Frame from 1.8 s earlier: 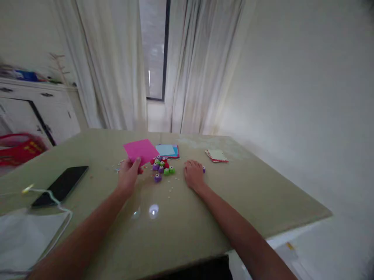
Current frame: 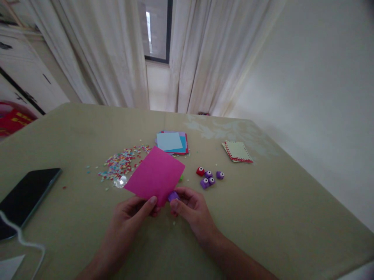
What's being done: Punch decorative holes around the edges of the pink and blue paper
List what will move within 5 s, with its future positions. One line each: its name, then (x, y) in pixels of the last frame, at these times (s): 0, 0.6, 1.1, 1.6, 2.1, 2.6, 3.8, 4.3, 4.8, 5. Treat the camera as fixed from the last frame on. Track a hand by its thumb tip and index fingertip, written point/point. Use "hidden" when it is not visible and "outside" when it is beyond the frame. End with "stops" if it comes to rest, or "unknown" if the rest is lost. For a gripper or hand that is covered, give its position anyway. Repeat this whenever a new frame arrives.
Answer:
pink paper sheet: (155, 177) (158, 184) (155, 180) (154, 177) (156, 178) (154, 178) (166, 182) (165, 183) (166, 185) (164, 183)
purple craft punch: (173, 198) (178, 197) (176, 195) (178, 194) (178, 194) (173, 201) (169, 207) stops
left hand: (159, 197)/(158, 208) (162, 199)/(160, 208) (161, 199)/(160, 204) (161, 199)/(161, 205) (161, 200)/(161, 205) (160, 200)/(159, 206) (164, 203)/(164, 209) stops
right hand: (171, 202)/(170, 195) (175, 199)/(171, 191) (174, 199)/(173, 191) (176, 196)/(174, 190) (176, 197)/(173, 190) (166, 212)/(167, 201) (165, 209)/(162, 212) (162, 212)/(160, 213) (161, 213)/(158, 210) (161, 211)/(159, 209)

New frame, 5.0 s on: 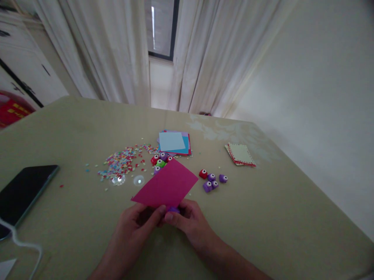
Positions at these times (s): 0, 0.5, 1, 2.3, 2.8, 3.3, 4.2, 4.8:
pink paper sheet: (167, 185) (147, 173) (145, 171) (160, 183) (157, 181) (156, 182) (154, 181) (155, 185)
purple craft punch: (173, 211) (194, 190) hidden (197, 184) stops
green craft punch: hidden (181, 179) (186, 184) (175, 211) (174, 206) (175, 205) (173, 207) (173, 207)
left hand: (167, 208)/(164, 215) (157, 194)/(152, 199) (151, 192)/(151, 191) (161, 205)/(158, 211) (161, 203)/(158, 207) (162, 201)/(158, 208) (163, 202)/(159, 209) (161, 207)/(158, 215)
right hand: (164, 216)/(161, 213) (191, 188)/(188, 188) (187, 188)/(186, 182) (173, 211)/(169, 195) (174, 210)/(171, 196) (175, 209)/(173, 197) (170, 217)/(170, 200) (169, 218)/(167, 203)

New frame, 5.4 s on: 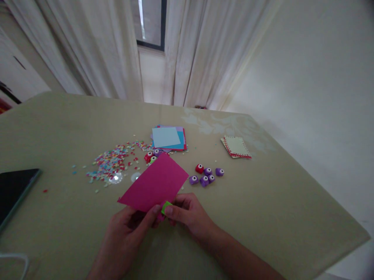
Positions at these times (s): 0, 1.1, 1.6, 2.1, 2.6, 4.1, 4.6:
pink paper sheet: (155, 184) (157, 185) (157, 184) (156, 187) (152, 187) (142, 185) (143, 188)
green craft punch: (167, 208) (167, 207) (167, 207) (169, 208) (168, 213) (194, 187) (194, 187)
right hand: (164, 210)/(159, 213) (163, 211)/(160, 218) (163, 214)/(158, 217) (162, 215)/(158, 218) (159, 224)/(154, 219) (166, 208)/(170, 189) (161, 214)/(170, 194)

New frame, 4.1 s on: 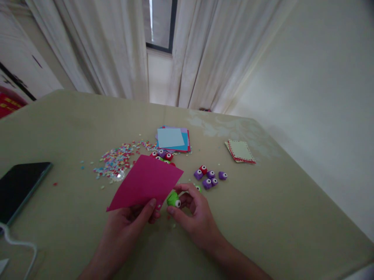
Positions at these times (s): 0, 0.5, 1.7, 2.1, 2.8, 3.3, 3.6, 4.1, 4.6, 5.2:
pink paper sheet: (146, 184) (147, 187) (155, 187) (155, 186) (156, 187) (156, 189) (158, 194) (157, 192) (143, 184) (135, 176)
red craft punch: (172, 164) (172, 164) (172, 164) (172, 164) (172, 164) (172, 164) (172, 164) (172, 164) (172, 164) (172, 182)
left hand: (160, 200)/(157, 212) (161, 204)/(157, 213) (165, 207)/(168, 211) (164, 207)/(166, 210) (163, 207)/(166, 208) (165, 207)/(167, 211) (163, 209)/(165, 214) (162, 208)/(162, 215) (155, 198)/(153, 215) (150, 190)/(152, 194)
right hand: (168, 209)/(173, 189) (163, 214)/(173, 195) (169, 201)/(168, 205) (169, 205)/(165, 204) (167, 210)/(166, 206) (167, 209)/(164, 203) (166, 210)/(165, 198) (166, 213)/(165, 203) (189, 185)/(182, 175) (177, 182)/(173, 178)

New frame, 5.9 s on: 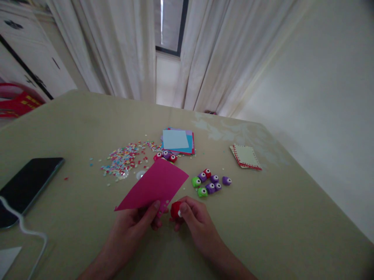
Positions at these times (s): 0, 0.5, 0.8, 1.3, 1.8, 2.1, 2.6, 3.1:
pink paper sheet: (154, 186) (159, 189) (159, 190) (161, 193) stops
red craft punch: (176, 211) (178, 204) (178, 202) (180, 203) (178, 204) stops
left hand: (162, 201)/(160, 216) (164, 207)/(162, 220) (167, 210)/(165, 222) (169, 213)/(168, 223) (171, 212)/(169, 221) (172, 212)/(170, 223) stops
right hand: (180, 201)/(175, 216) (175, 209)/(174, 211) (174, 210)/(173, 211) (175, 208)/(171, 210) (175, 206)/(175, 213) (174, 205)/(174, 214) (174, 205)/(170, 212) (173, 208)/(171, 216)

